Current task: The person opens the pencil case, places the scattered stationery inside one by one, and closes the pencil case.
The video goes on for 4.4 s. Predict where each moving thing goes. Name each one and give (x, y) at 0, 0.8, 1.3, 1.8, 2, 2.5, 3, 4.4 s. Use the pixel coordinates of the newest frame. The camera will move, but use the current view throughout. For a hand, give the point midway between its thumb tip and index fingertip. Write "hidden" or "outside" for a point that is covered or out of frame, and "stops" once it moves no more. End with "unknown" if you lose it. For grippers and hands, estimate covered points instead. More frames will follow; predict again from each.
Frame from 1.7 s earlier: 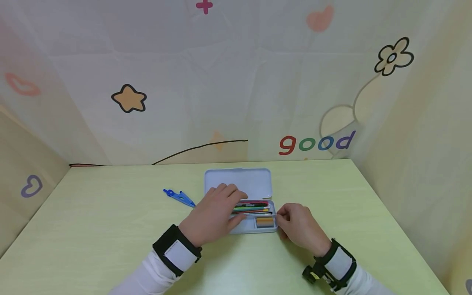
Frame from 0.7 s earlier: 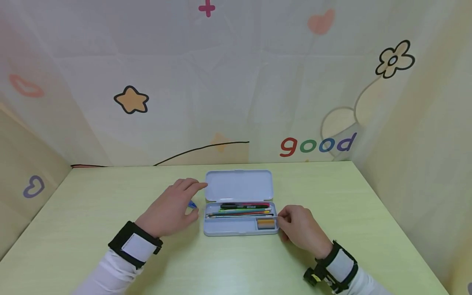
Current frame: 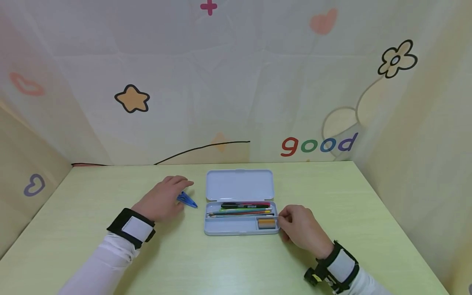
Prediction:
blue drawing compass: (183, 198) (183, 198) (183, 200) (182, 202) (182, 203) (182, 205) (185, 206) (207, 210)
left hand: (193, 190) (192, 195) (189, 197) (188, 199) (188, 200) (187, 202) (190, 204) (209, 207)

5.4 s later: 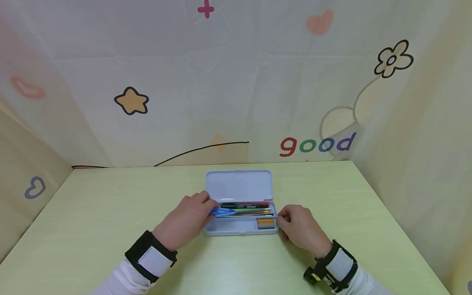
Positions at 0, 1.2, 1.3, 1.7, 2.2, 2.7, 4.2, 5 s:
blue drawing compass: (218, 212) (229, 216) (230, 217) (232, 220) (235, 223) (237, 223) stops
left hand: (220, 210) (230, 215) (231, 215) (234, 217) (236, 218) stops

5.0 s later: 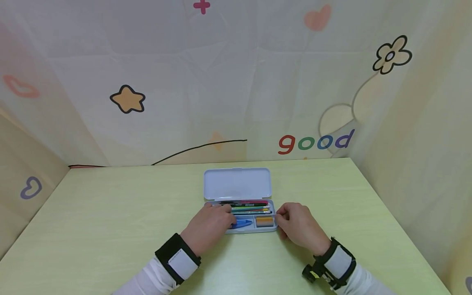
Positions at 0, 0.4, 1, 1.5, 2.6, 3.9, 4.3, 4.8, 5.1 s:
left hand: (234, 220) (234, 219) (234, 210) (224, 193) (204, 171) (208, 174) stops
right hand: (276, 214) (276, 214) (278, 210) (281, 194) (273, 169) (271, 173) stops

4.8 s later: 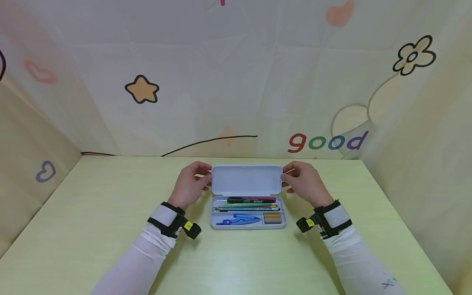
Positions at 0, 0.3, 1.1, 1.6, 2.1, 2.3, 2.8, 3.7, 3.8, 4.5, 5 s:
pale blue hinged pencil case: (248, 197) (248, 198) (248, 199) (248, 202) (248, 206) (248, 209) stops
left hand: (217, 171) (217, 171) (217, 175) (216, 175) (218, 181) (219, 186) (219, 193) (219, 200) stops
right hand: (282, 173) (283, 174) (284, 178) (284, 178) (286, 185) (285, 189) (286, 195) (285, 205) stops

